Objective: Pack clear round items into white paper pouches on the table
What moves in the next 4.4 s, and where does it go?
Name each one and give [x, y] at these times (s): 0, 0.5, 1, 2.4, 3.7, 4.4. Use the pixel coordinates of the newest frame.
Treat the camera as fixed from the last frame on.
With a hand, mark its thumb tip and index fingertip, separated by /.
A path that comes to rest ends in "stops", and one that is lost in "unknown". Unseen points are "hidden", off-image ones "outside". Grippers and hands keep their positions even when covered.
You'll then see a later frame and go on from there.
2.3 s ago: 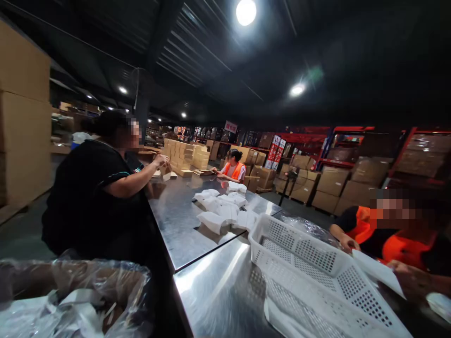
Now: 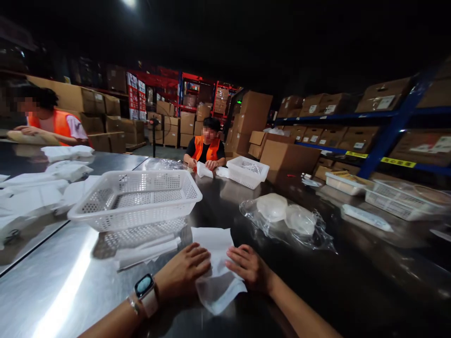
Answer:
white paper pouch: [216, 269] [216, 261] [210, 262] [210, 260] [213, 245] [208, 244]
left hand: [204, 277]/[210, 268] [199, 270]/[205, 269] [193, 259]/[204, 260] [187, 254]/[196, 254] [195, 231]/[190, 240] [191, 241]/[190, 253]
right hand: [234, 271]/[226, 263] [228, 246]/[217, 240] [227, 252]/[219, 245] [228, 266]/[222, 254] [239, 225]/[233, 239] [234, 233]/[229, 250]

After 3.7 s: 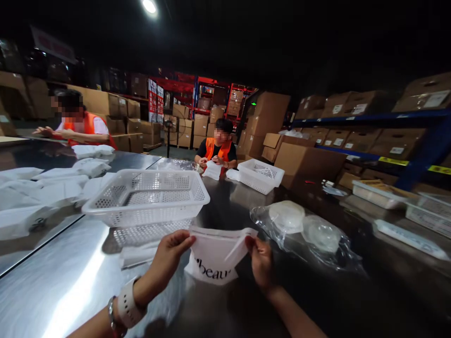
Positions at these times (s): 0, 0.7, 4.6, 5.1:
left hand: [199, 237]/[193, 246] [194, 246]/[193, 260] unknown
right hand: [246, 235]/[240, 250] [241, 243]/[235, 260] unknown

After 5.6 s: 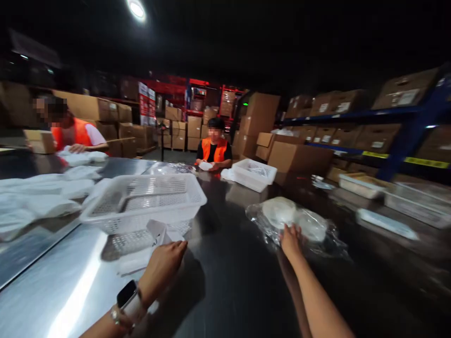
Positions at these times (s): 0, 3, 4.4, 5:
white paper pouch: [163, 237] [161, 212] [166, 232] [169, 222]
plastic bag of clear round items: [294, 223] hidden [254, 211] [251, 221]
left hand: [176, 249]/[188, 246] [166, 228]/[166, 233] [162, 233]/[167, 235] [161, 227]/[165, 229]

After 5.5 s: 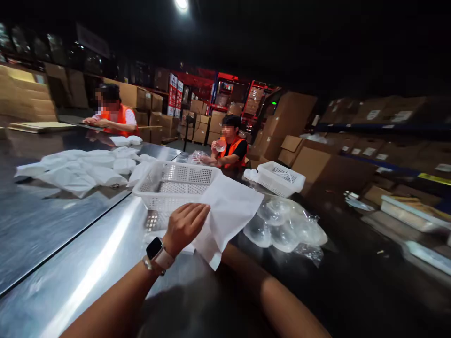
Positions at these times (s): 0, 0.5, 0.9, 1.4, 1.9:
white paper pouch: [224, 216] [221, 254] [227, 252] [225, 245] [226, 229]
plastic bag of clear round items: [284, 226] [287, 225] [290, 221] [292, 221] [295, 222]
clear round item: hidden hidden hidden [271, 228] [230, 246]
left hand: [201, 212]/[210, 208] [206, 253]/[210, 259] [207, 256]/[214, 263] [213, 243]/[217, 245] [206, 244]/[224, 228]

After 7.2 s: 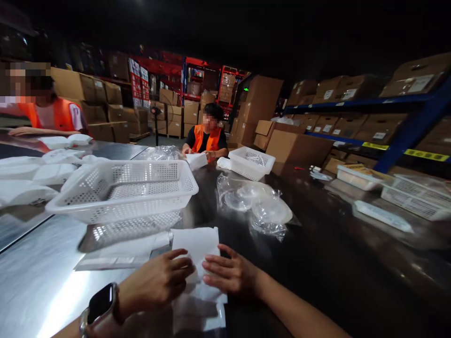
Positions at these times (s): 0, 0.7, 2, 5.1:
white paper pouch: [197, 276] [193, 280] [194, 255] hidden
left hand: [188, 278]/[180, 291] [173, 279]/[178, 287] [174, 246]/[168, 265] unknown
right hand: [213, 282]/[206, 281] [215, 305]/[212, 307] [227, 250]/[224, 265] [247, 224]/[241, 213]

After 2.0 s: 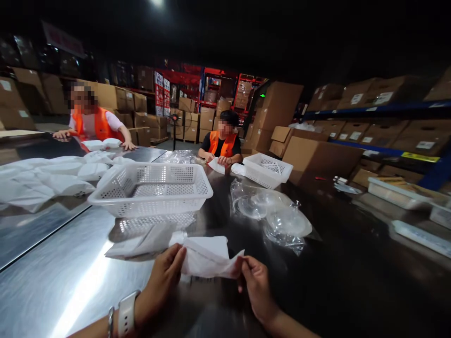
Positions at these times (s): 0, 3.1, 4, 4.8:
white paper pouch: hidden hidden [186, 252] [201, 256]
clear round item: hidden hidden [218, 229] [222, 205]
right hand: [239, 257]/[235, 271] [260, 233]/[254, 221] [272, 221]/[268, 222] [237, 213]/[231, 218]

